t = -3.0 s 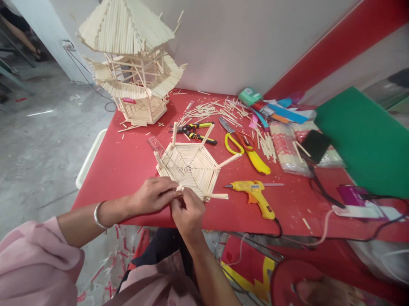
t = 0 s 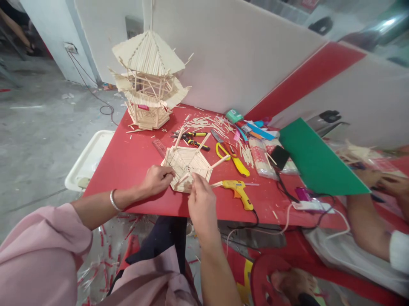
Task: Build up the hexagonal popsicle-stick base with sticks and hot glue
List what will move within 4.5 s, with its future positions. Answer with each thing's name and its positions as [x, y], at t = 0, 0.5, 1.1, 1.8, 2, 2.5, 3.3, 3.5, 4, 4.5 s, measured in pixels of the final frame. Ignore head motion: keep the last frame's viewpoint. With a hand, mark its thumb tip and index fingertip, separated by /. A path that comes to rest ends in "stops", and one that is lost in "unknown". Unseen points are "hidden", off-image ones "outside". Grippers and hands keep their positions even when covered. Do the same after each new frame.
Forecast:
clear plastic ruler: [162, 150] [162, 150] [162, 150] [173, 147] [177, 149] [180, 148] [179, 147] [178, 148] [179, 147] [182, 133]
left hand: [169, 175]/[174, 179] [169, 174]/[169, 181] [169, 174]/[167, 181] stops
right hand: [197, 187]/[189, 173] [191, 156]/[190, 161] [175, 165]/[180, 165] [180, 156]/[183, 158] [186, 157]/[189, 159] [188, 154]/[193, 156] [187, 152]/[193, 155] [186, 152]/[192, 156] [186, 154]/[192, 156] [191, 140]/[196, 144]

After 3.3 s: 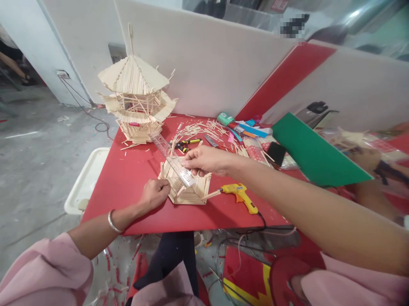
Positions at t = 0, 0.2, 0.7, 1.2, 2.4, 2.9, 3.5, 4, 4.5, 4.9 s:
clear plastic ruler: [173, 160] [173, 161] [173, 161] [174, 147] [211, 154] stops
short wooden stick piece: hidden hidden hidden hidden hidden hidden hidden hidden [148, 151] [152, 183]
left hand: [166, 188]/[165, 194] [166, 188]/[166, 194] [166, 188]/[166, 194] [166, 188]/[165, 194] [161, 187]/[164, 193] [151, 163]/[153, 160] [152, 159]/[154, 159] [157, 144]/[157, 145] [147, 153]/[147, 153] [155, 180]/[153, 184]
right hand: [181, 164]/[187, 168] [180, 165]/[186, 168] [180, 166]/[186, 168] [183, 153]/[189, 157] [249, 173]/[246, 186] [226, 208]/[221, 204] [211, 201]/[208, 199] [211, 200]/[209, 200] [212, 202]/[208, 201] [221, 201]/[214, 200]

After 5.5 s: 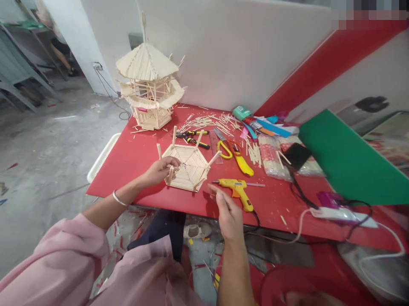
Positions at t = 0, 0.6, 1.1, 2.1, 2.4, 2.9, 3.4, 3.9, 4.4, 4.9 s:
left hand: [178, 170]/[175, 170] [184, 163]/[184, 165] [183, 163]/[184, 166] [184, 163]/[185, 165] [183, 162]/[184, 166] [181, 162]/[185, 165] [182, 162]/[184, 165] [182, 163]/[184, 166] [183, 161]/[183, 164] [183, 159]/[186, 159]
right hand: [218, 193]/[209, 187] [217, 190]/[212, 186] [216, 190]/[211, 186] [216, 191]/[211, 187] [216, 191]/[211, 187] [216, 190]/[211, 187] [216, 190]/[211, 187] [216, 190]/[211, 187] [239, 170]/[235, 166] [244, 176]/[248, 171]

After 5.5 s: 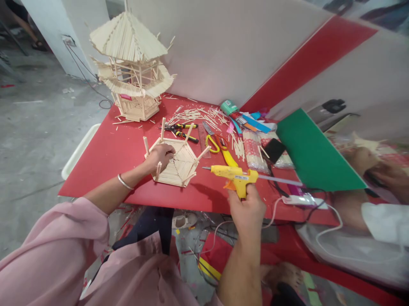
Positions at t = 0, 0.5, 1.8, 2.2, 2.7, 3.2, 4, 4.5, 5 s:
yellow hot glue gun: [238, 177] [207, 163] [190, 162] stops
right hand: [229, 189]/[233, 188] [209, 176]/[213, 168] [191, 167]/[193, 164] [190, 169]/[193, 163] [190, 169]/[192, 164] [192, 170]/[194, 166] [191, 170]/[193, 167] [191, 171]/[193, 169] [192, 171]/[193, 172]

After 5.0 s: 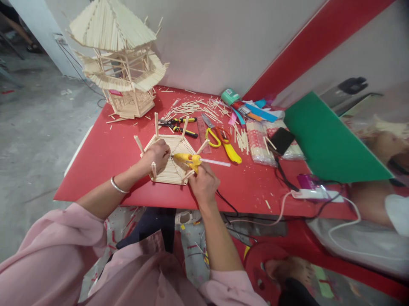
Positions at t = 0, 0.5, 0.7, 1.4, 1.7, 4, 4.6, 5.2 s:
yellow hot glue gun: [191, 161] [192, 161] [195, 161] [231, 178] stops
yellow-handled scissors: [212, 133] [212, 133] [212, 133] [212, 133] [212, 133] [212, 133] [215, 127] [206, 126]
left hand: [167, 154]/[168, 158] [168, 154]/[169, 157] [168, 151]/[172, 152] [166, 135]/[176, 142] [157, 132]/[180, 143] [188, 182]/[195, 165] [193, 174]/[198, 169] [195, 170]/[198, 171]
right hand: [191, 169]/[193, 169] [192, 168]/[194, 168] [192, 166]/[197, 167] [235, 182]/[236, 185] [233, 160]/[233, 158] [214, 102]/[211, 104] [213, 132]/[215, 125] unknown

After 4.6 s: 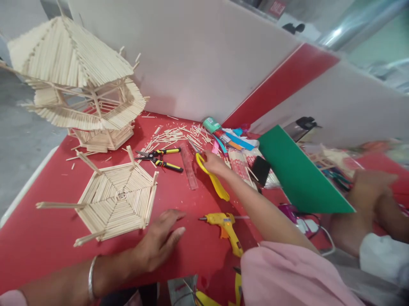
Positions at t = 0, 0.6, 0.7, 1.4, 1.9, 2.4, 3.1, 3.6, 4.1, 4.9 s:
clear plastic ruler: [189, 166] [189, 166] [189, 166] [194, 166] [243, 176] hidden hidden hidden hidden hidden
yellow-handled scissors: [200, 160] [191, 160] [189, 160] [199, 158] [248, 167] [245, 172] [242, 166] stops
red-handled scissors: hidden hidden hidden [218, 177] [263, 199] [259, 189] [254, 177] stops
bunch of loose wooden sticks: [196, 136] [196, 136] [196, 136] [196, 136] [196, 136] [196, 136] [194, 140] [191, 152] [194, 171] [194, 171]
left hand: [180, 230]/[185, 218] [183, 226]/[185, 220] [183, 226]/[186, 222] [181, 222]/[184, 218] [181, 222]/[184, 218] [182, 223]/[184, 219] [174, 228]/[180, 210] [177, 224]/[182, 214] [177, 217]/[182, 212] [178, 217]/[182, 213]

